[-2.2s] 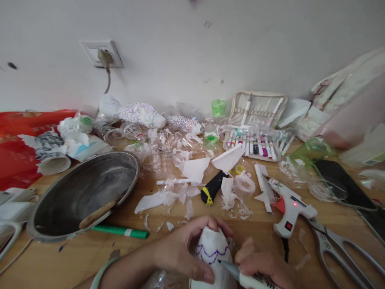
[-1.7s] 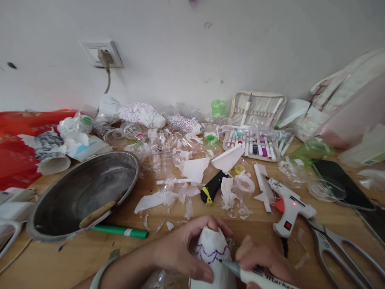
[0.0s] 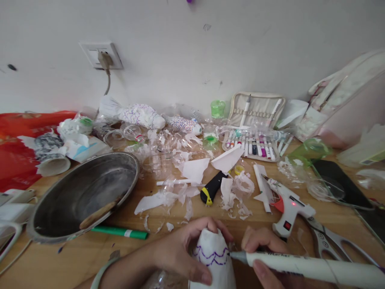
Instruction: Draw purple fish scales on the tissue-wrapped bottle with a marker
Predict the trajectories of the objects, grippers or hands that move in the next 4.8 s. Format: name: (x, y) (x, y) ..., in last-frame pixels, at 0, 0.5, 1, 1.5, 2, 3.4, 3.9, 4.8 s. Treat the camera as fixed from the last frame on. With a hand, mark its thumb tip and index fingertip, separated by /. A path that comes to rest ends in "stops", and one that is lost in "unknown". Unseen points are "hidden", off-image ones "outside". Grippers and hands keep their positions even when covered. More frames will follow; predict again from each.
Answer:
white tissue-wrapped bottle with purple scales: (212, 262) (212, 261) (213, 262) (218, 263) (216, 259) (217, 252) stops
white marker with purple tip: (298, 267) (297, 267) (299, 267) (291, 271) (260, 278) (240, 271) (262, 269) (305, 264)
left hand: outside/(216, 244) outside/(215, 243) outside/(216, 243) outside/(218, 241) outside/(221, 236) outside/(220, 239) stops
right hand: (254, 254)/(248, 255) (253, 255)/(247, 256) (253, 252)/(248, 256) (270, 264)/(259, 253) outside/(249, 271) (259, 283)/(248, 278) unknown

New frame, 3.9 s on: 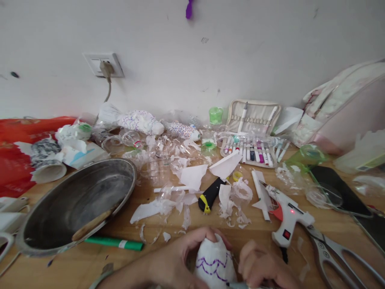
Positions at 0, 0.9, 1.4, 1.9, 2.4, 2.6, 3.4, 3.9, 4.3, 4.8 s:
white marker with purple tip: (260, 283) (303, 277) (298, 264) (299, 260) (303, 262) (302, 274) (273, 285) (273, 286) (275, 286) (298, 280)
left hand: outside/(218, 251) outside/(217, 253) outside/(219, 252) outside/(219, 251) outside/(217, 249) outside/(218, 241) outside/(215, 225) outside/(218, 232) outside/(219, 234) outside/(217, 235)

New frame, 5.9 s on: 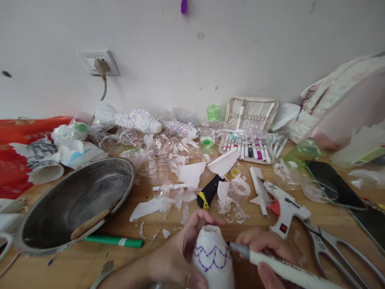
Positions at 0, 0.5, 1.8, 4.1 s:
white marker with purple tip: (284, 270) (283, 273) (266, 273) (291, 277)
left hand: outside/(211, 226) outside/(213, 234) outside/(213, 239) outside/(218, 240)
right hand: (261, 262)/(253, 254) (261, 264)/(252, 253) (255, 274)/(247, 262) (264, 282)/(253, 271)

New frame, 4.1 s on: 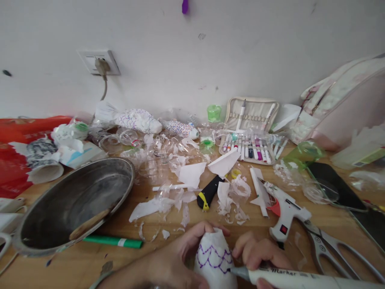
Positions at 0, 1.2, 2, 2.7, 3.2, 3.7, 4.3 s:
white marker with purple tip: (292, 280) hidden hidden hidden (299, 275) (303, 266) (306, 262)

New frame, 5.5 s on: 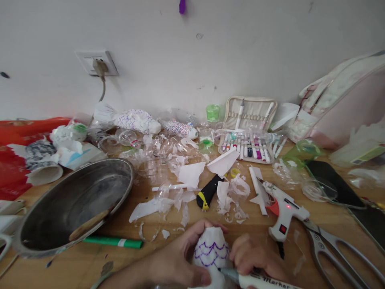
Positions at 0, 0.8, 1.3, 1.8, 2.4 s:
white marker with purple tip: (260, 283) (280, 281) (295, 279) (296, 266) (289, 252)

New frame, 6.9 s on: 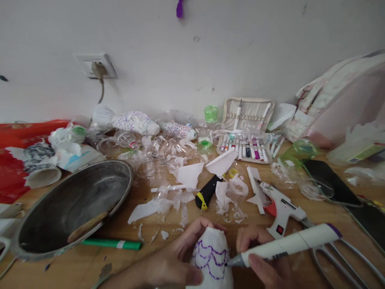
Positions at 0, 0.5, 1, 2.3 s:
white marker with purple tip: (286, 246) (288, 272) (253, 273) hidden
left hand: (201, 287)/(214, 234) (200, 280)/(211, 228) (213, 278)/(216, 229) (212, 272)/(215, 228)
right hand: (246, 250)/(239, 254) (270, 269)/(256, 264) (250, 286)/(239, 269) unknown

